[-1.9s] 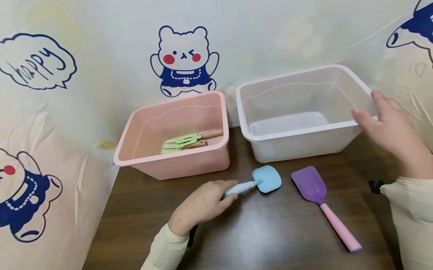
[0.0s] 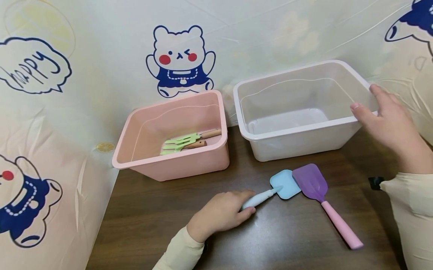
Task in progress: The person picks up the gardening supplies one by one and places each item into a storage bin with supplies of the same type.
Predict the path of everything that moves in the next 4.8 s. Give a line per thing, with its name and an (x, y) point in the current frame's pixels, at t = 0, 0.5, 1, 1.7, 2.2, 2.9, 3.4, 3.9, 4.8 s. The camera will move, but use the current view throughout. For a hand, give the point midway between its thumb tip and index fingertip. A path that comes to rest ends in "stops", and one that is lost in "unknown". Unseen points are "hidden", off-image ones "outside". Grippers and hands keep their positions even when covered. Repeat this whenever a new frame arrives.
light blue spatula: (272, 192) (272, 191) (272, 192) (275, 194) (274, 193) (273, 191) (271, 192) (268, 182) (268, 158)
left hand: (249, 202) (248, 202) (248, 202) (252, 209) (250, 206) (247, 201) (243, 194) (238, 187) (234, 162)

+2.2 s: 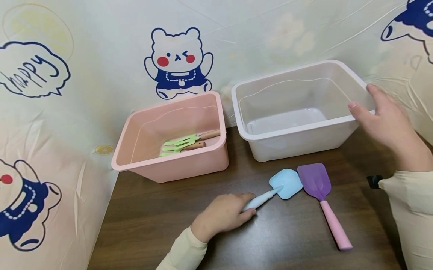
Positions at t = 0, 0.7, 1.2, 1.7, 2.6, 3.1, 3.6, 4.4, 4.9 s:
light blue spatula: (273, 193) (272, 190) (270, 192) (266, 182) (266, 158) (270, 143) (272, 132) (279, 128) (298, 95)
left hand: (249, 206) (246, 201) (243, 195) (237, 187) (233, 163) (236, 149) (239, 136) (244, 126) (263, 92)

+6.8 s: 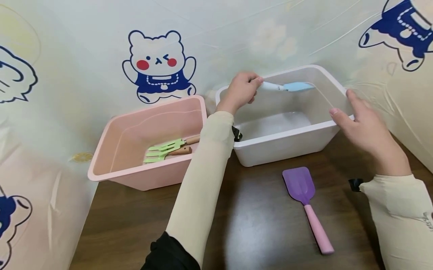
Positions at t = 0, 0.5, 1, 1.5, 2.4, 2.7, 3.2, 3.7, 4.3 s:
light blue spatula: (281, 88) (272, 123) (275, 124) (276, 135) stops
purple spatula with pink handle: (307, 205) (307, 205) (307, 205) (307, 205) (307, 205) (307, 205) (308, 206) (302, 206) (288, 193)
left hand: (257, 81) (257, 111) (256, 116) (254, 115) (302, 101) (318, 175) (320, 231) (307, 237) (276, 203)

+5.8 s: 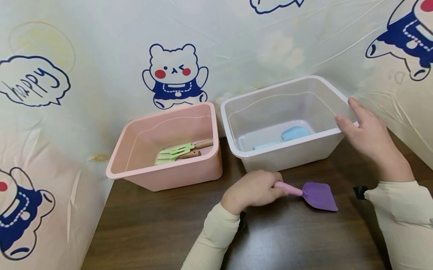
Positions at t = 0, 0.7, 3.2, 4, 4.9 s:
purple spatula with pink handle: (301, 193) (306, 171) (329, 120) (314, 73) (268, 120)
left hand: (277, 191) (279, 173) (287, 119) (275, 79) (253, 115)

